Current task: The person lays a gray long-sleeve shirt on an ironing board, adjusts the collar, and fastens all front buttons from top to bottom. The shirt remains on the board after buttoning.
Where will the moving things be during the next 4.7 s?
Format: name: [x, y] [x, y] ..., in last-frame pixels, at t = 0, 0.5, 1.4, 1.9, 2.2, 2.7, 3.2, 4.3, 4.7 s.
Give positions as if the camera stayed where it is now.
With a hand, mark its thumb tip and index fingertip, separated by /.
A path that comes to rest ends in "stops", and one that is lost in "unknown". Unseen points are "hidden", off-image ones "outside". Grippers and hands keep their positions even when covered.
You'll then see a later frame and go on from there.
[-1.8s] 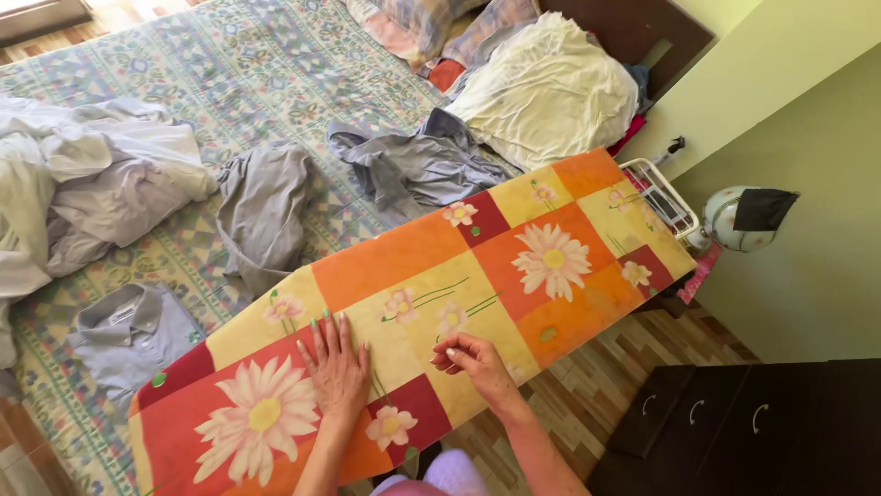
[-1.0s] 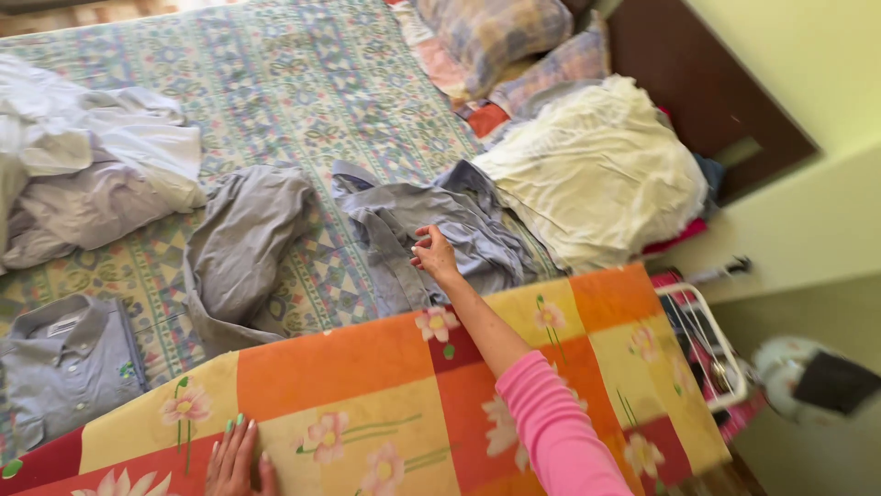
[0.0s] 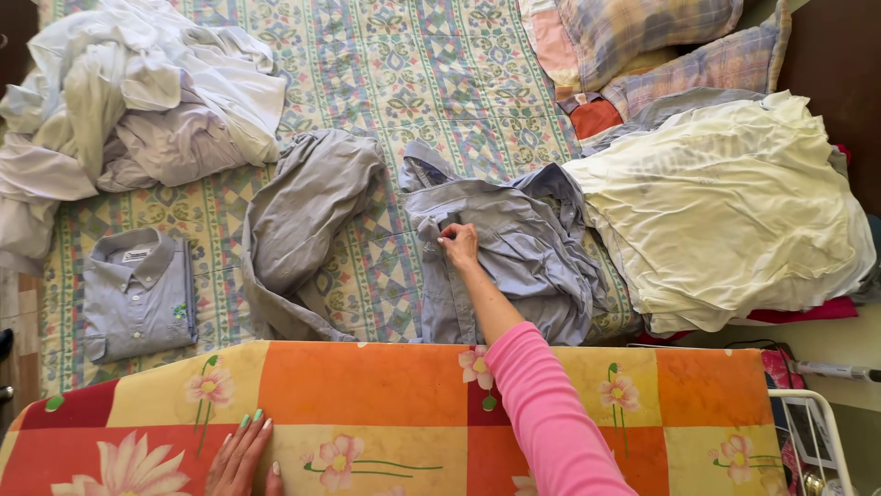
gray long-sleeve shirt with chest logo: [507, 259] [506, 262] [701, 437] hidden outside outside outside outside outside
left hand: [271, 462]/[268, 423] [268, 462]/[266, 423] [294, 457]/[299, 421] [335, 465]/[331, 428] outside outside outside outside outside
right hand: [438, 238]/[441, 233] [429, 247]/[461, 216] outside unknown

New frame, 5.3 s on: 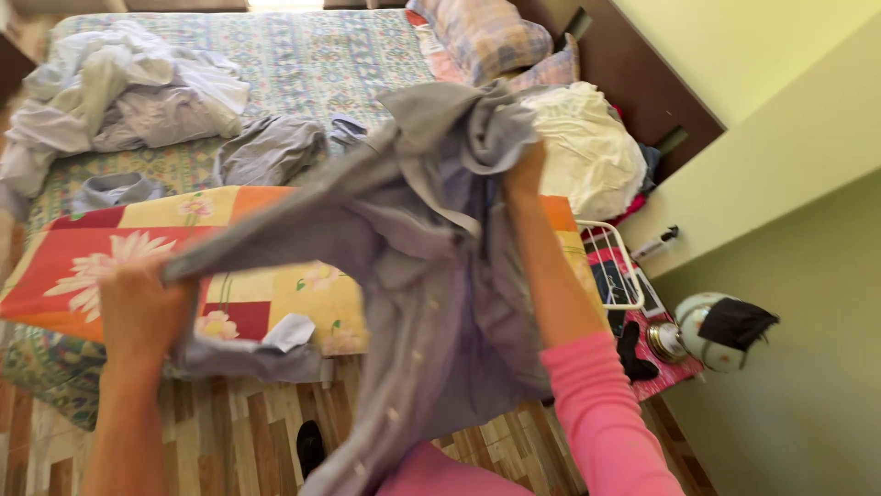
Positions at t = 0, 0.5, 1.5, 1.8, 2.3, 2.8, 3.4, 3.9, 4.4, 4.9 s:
gray long-sleeve shirt with chest logo: [427, 262] [366, 270] [371, 279] [357, 276] [386, 278] [376, 279] [363, 277] [360, 266] [355, 273] [363, 268]
left hand: [186, 262]/[170, 295] [290, 332]/[264, 343] [327, 324]/[298, 332] [275, 334]/[253, 328] [294, 387]/[266, 384] [343, 359]/[333, 345] [344, 336]/[338, 329] [244, 289]/[254, 301] [226, 296]/[210, 299] [342, 199]/[326, 175]
right hand: [464, 168]/[472, 141] [461, 251]/[479, 234] [453, 309]/[452, 299] [524, 297]/[524, 289] [560, 224]/[564, 211] [387, 334]/[392, 311] [383, 328]/[388, 320] [381, 313]/[392, 329] [374, 329]/[392, 343] [364, 218]/[392, 214]

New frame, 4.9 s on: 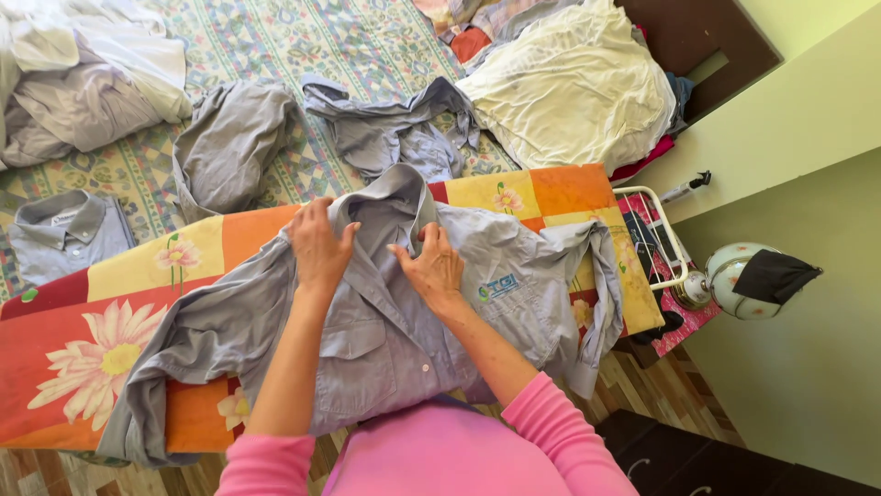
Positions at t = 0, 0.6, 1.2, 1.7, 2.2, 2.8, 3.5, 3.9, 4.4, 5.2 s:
gray long-sleeve shirt with chest logo: [399, 310] [412, 318] [412, 309] [417, 304] stops
left hand: [356, 226]/[332, 201] [322, 213]/[323, 212] [331, 204]/[326, 193] [374, 195]/[356, 175] [388, 235]/[393, 225] [402, 219]/[401, 212] [410, 215]/[405, 219] [410, 221]/[414, 224] [409, 216]/[406, 222] [414, 215]/[411, 224]
right hand: [390, 251]/[421, 239] [498, 226]/[498, 226] [463, 199]/[474, 212] [450, 193]/[460, 179] [432, 227]/[425, 220] [425, 207]/[421, 202] [418, 215]/[413, 213] [418, 217]/[417, 216] [422, 212]/[419, 211] [420, 211]/[423, 212]

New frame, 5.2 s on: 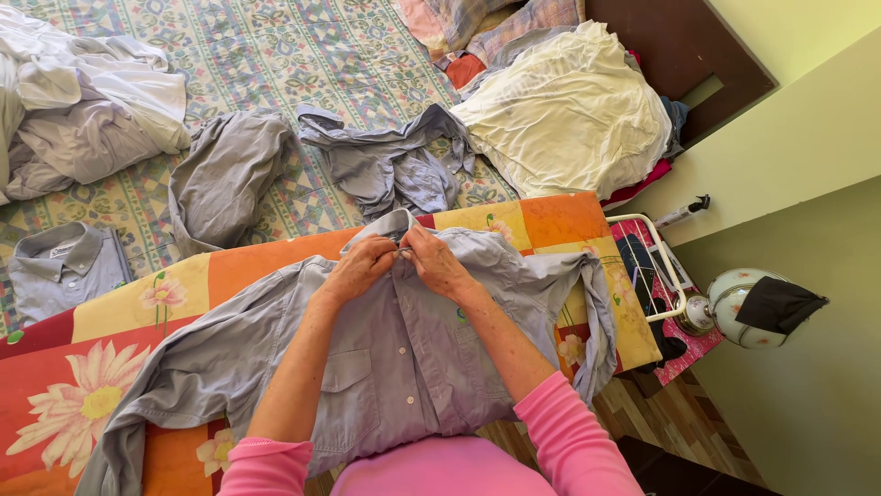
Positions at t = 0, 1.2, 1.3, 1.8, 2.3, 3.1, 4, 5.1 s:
left hand: [395, 255]/[393, 263] [396, 273]/[393, 267] [393, 272]/[392, 267] [391, 271]/[384, 262] [341, 239]/[326, 245] [339, 274]/[335, 270] [382, 271]/[357, 262] [372, 285]/[354, 277]
right hand: [402, 251]/[406, 251] [396, 254]/[398, 255] [398, 256]/[398, 257] [408, 258]/[404, 261] [396, 234]/[422, 218] [383, 261]/[391, 269] [381, 260]/[388, 267] [382, 277]/[385, 282]

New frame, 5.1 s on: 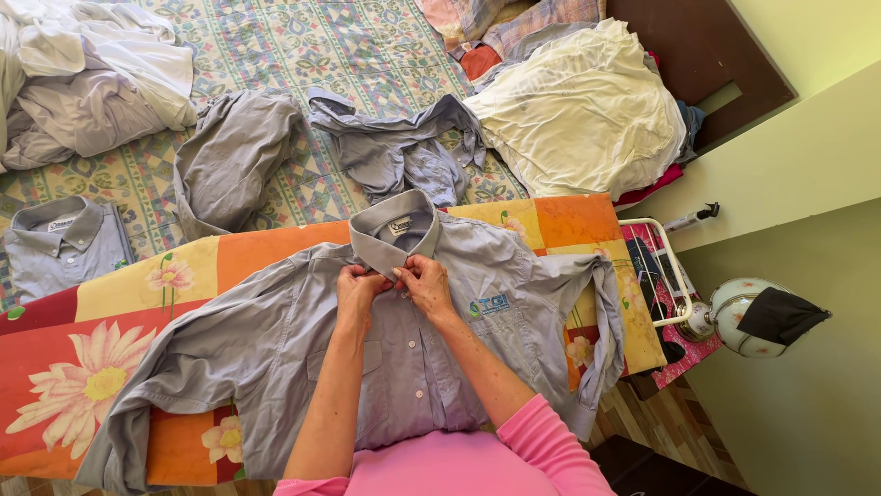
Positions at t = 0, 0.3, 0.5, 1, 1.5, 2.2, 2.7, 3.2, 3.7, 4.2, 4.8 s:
left hand: [383, 277]/[364, 268] [388, 271]/[362, 271] [387, 268]/[361, 273] [384, 271]/[357, 274] [391, 271]/[364, 275] [388, 274]/[361, 276] [366, 277]/[345, 254] [416, 280]/[399, 273] [422, 284]/[395, 274] [425, 268]/[393, 262] [424, 263]/[393, 263]
right hand: [395, 270]/[397, 275] [391, 272]/[394, 276] [392, 268]/[396, 275] [392, 268]/[396, 274] [398, 275]/[391, 270] [395, 269]/[394, 271] [443, 258]/[439, 256] [429, 250]/[434, 250] [424, 252]/[429, 253] [429, 257]/[436, 261] [428, 259]/[437, 263]

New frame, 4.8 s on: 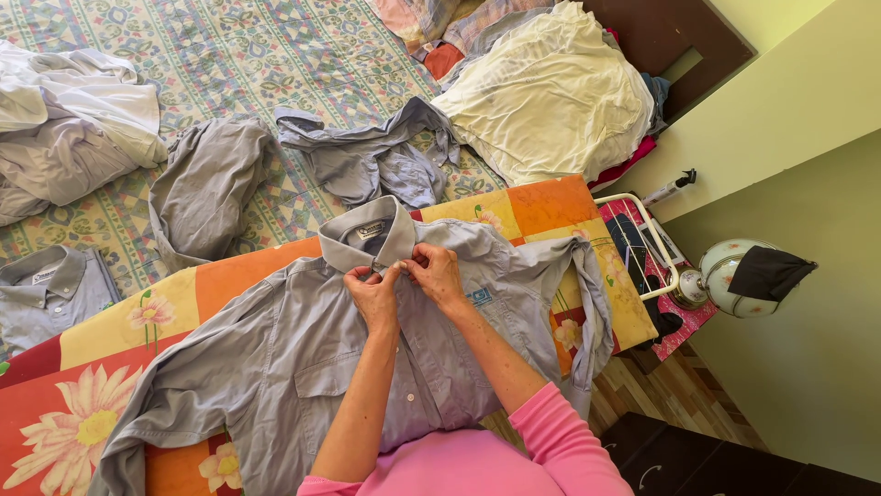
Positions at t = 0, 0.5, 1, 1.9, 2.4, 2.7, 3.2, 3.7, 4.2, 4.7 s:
left hand: [398, 267]/[369, 271] [400, 270]/[368, 275] [401, 269]/[369, 276] [400, 268]/[368, 274] [402, 266]/[370, 274] [399, 269]/[367, 273] [302, 268]/[276, 261] [241, 271]/[233, 274] [241, 271]/[230, 274] [234, 311]/[220, 293]
right hand: [402, 263]/[411, 265] [407, 262]/[412, 266] [410, 261]/[414, 267] [412, 261]/[415, 267] [413, 261]/[418, 266] [409, 265]/[411, 269] [464, 227]/[462, 227] [479, 211]/[487, 213] [467, 215]/[458, 209] [311, 266]/[340, 267]

